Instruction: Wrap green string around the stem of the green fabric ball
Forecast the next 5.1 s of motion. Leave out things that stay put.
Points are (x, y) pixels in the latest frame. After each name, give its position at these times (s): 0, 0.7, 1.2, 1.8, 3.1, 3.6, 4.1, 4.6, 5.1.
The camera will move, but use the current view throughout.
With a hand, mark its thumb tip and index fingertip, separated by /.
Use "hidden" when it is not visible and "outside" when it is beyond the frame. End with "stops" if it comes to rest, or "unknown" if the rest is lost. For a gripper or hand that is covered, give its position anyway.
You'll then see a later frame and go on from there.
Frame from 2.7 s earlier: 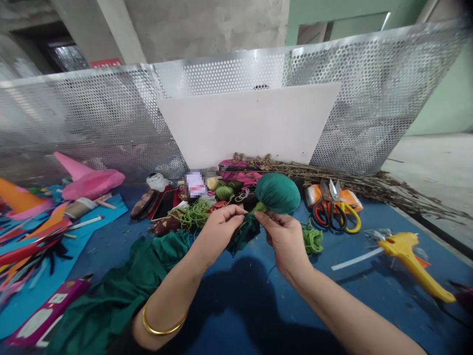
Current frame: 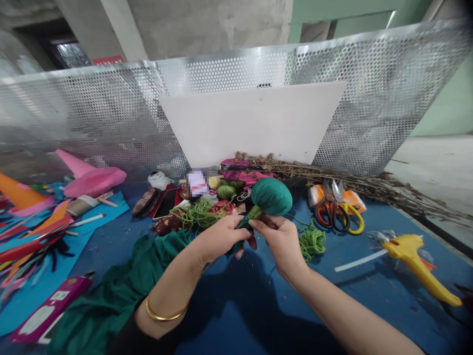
green fabric ball on a wrapped stick: (270, 198) (270, 194) (270, 193) (268, 190) (259, 183) (261, 186) (281, 203) (297, 252) (329, 282)
left hand: (255, 236)/(254, 235) (255, 220)/(248, 232) (250, 222)/(255, 223) (247, 217)/(252, 210) (241, 213)/(243, 216) (241, 214)/(243, 213) (245, 231)/(245, 228) (255, 242)/(254, 245) (263, 265)/(270, 256)
right hand: (250, 220)/(252, 225) (247, 224)/(251, 222) (260, 224)/(258, 235) (256, 218)/(254, 231) (250, 221)/(253, 233) (261, 223)/(257, 231) (269, 224)/(271, 234) (272, 226)/(278, 236) (272, 238)/(277, 241)

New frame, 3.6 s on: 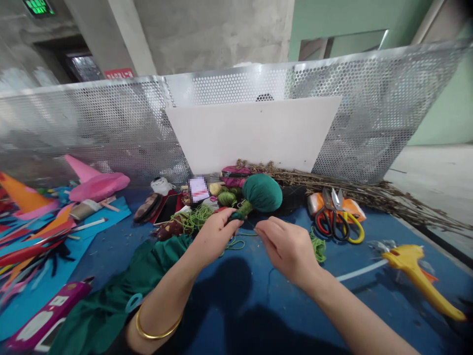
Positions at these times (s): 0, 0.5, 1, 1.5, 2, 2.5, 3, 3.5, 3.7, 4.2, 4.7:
green fabric ball on a wrapped stick: (262, 193) (281, 210) (297, 260) (328, 291) (276, 199) (270, 196) (275, 201) (287, 243) (301, 270) (321, 279) (293, 218)
loose bundle of green string: (317, 249) (312, 252) (307, 254) (303, 256) (306, 252) (310, 246) (311, 251) hidden hidden hidden (306, 270)
left hand: (241, 221)/(244, 219) (246, 238)/(246, 234) (255, 250)/(254, 252) (263, 272)/(270, 264) (249, 227)/(249, 216) (259, 225)/(256, 225) (253, 228)/(253, 219) (252, 247)/(253, 242) (258, 258)/(260, 253) (263, 269)/(270, 262) (252, 236)/(254, 224)
right hand: (261, 230)/(257, 238) (269, 231)/(271, 241) (271, 233)/(277, 243) (271, 246)/(277, 248) unknown

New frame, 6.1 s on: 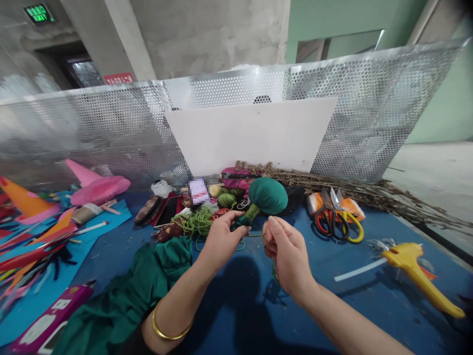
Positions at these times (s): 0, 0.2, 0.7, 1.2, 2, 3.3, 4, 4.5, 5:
green fabric ball on a wrapped stick: (267, 196) (265, 194) (265, 197) (292, 256) (304, 262) (282, 202) (268, 195) (274, 199) (270, 195)
loose bundle of green string: (279, 277) (277, 275) (278, 288) (303, 279) (309, 285) (295, 249) (269, 267) (263, 276) (257, 270)
left hand: (250, 228)/(251, 216) (248, 226)/(249, 215) (240, 226)/(241, 218) (250, 245)/(256, 245) (268, 250)/(270, 248) (247, 239)/(244, 223) (250, 228)/(244, 216) (251, 233)/(255, 219) (249, 229)/(249, 217)
right hand: (269, 218)/(273, 243) (270, 216)/(273, 241) (264, 234)/(266, 251) (267, 219)/(272, 237) (273, 213)/(279, 231) (269, 217)/(275, 224) (268, 237)/(260, 254) (263, 237)/(265, 265) (263, 218)/(264, 218)

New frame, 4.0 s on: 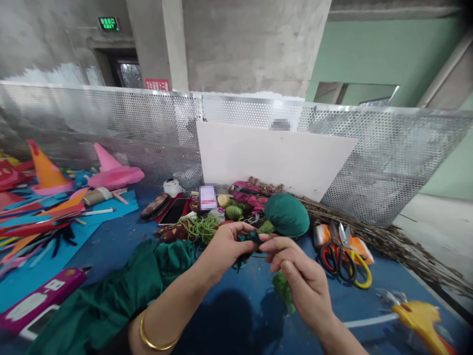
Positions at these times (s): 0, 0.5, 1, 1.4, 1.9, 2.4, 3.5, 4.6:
green fabric ball on a wrapped stick: (285, 216) (290, 221) (286, 217) (289, 225) (289, 227) (289, 226) (288, 240) (301, 272)
loose bundle of green string: (284, 291) (274, 300) (265, 292) (266, 290) (268, 289) (269, 288) (275, 294) (307, 306)
left hand: (264, 246)/(258, 232) (262, 251)/(267, 237) (260, 247)/(261, 234) (265, 237)/(256, 245) (269, 240)/(262, 260) (269, 243)/(265, 255) (250, 252)/(259, 243) (269, 261)/(269, 263)
right hand: (285, 258)/(274, 275) (278, 258)/(276, 288) (277, 238)/(276, 238) (265, 245)/(269, 247) (263, 246)/(268, 254) (261, 247)/(265, 250) (266, 262)/(260, 279) (285, 241)/(285, 258)

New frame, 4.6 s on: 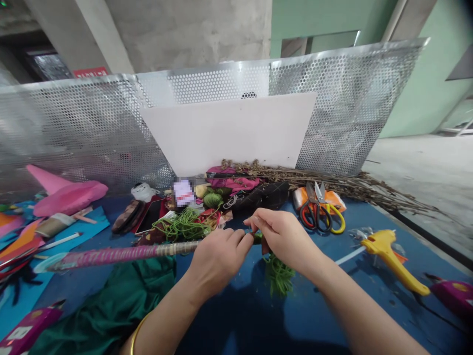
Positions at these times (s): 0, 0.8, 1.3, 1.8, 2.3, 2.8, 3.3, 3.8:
green fabric ball on a wrapped stick: (275, 243) (275, 225) (253, 198) (249, 194) (259, 201) (253, 202) (264, 216) (271, 244)
loose bundle of green string: (279, 274) (254, 260) (241, 252) (222, 294) (244, 281) (241, 271) (263, 269) (273, 276)
left hand: (244, 242)/(246, 243) (232, 245)/(234, 233) (231, 233)/(228, 221) (231, 229)/(229, 218) (237, 235)/(235, 221) (229, 232)/(232, 222) (230, 243)/(235, 236) (239, 243)/(247, 239)

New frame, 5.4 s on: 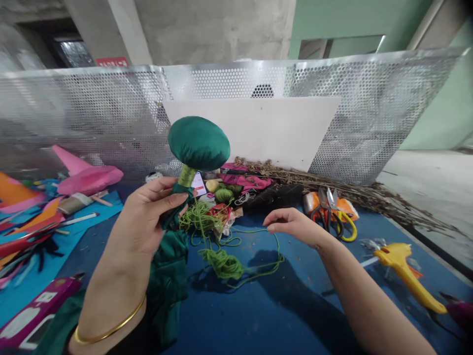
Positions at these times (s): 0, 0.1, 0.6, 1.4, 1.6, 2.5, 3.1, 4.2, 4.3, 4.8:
green fabric ball on a wrapped stick: (198, 145) (199, 144) (169, 132) (148, 128) (182, 135) (192, 142) (291, 215) (165, 134) (152, 126) (152, 123)
loose bundle of green string: (224, 264) (224, 264) (237, 238) (250, 258) (250, 258) (254, 268) (267, 241) (242, 272) (242, 272) (238, 272)
left hand: (190, 197)/(179, 183) (189, 197)/(178, 183) (176, 193)/(164, 179) (159, 188)/(151, 178) (182, 193)/(171, 183) (187, 198)/(178, 188) (259, 247)/(254, 230) unknown
right hand: (267, 230)/(264, 228) (257, 243)/(256, 241) (247, 235)/(250, 240) (279, 243)/(276, 239) (264, 245)/(262, 249) (249, 239)/(259, 244) (270, 234)/(273, 232) (268, 251)/(267, 250) (262, 257)/(262, 259) (250, 284)/(244, 278)

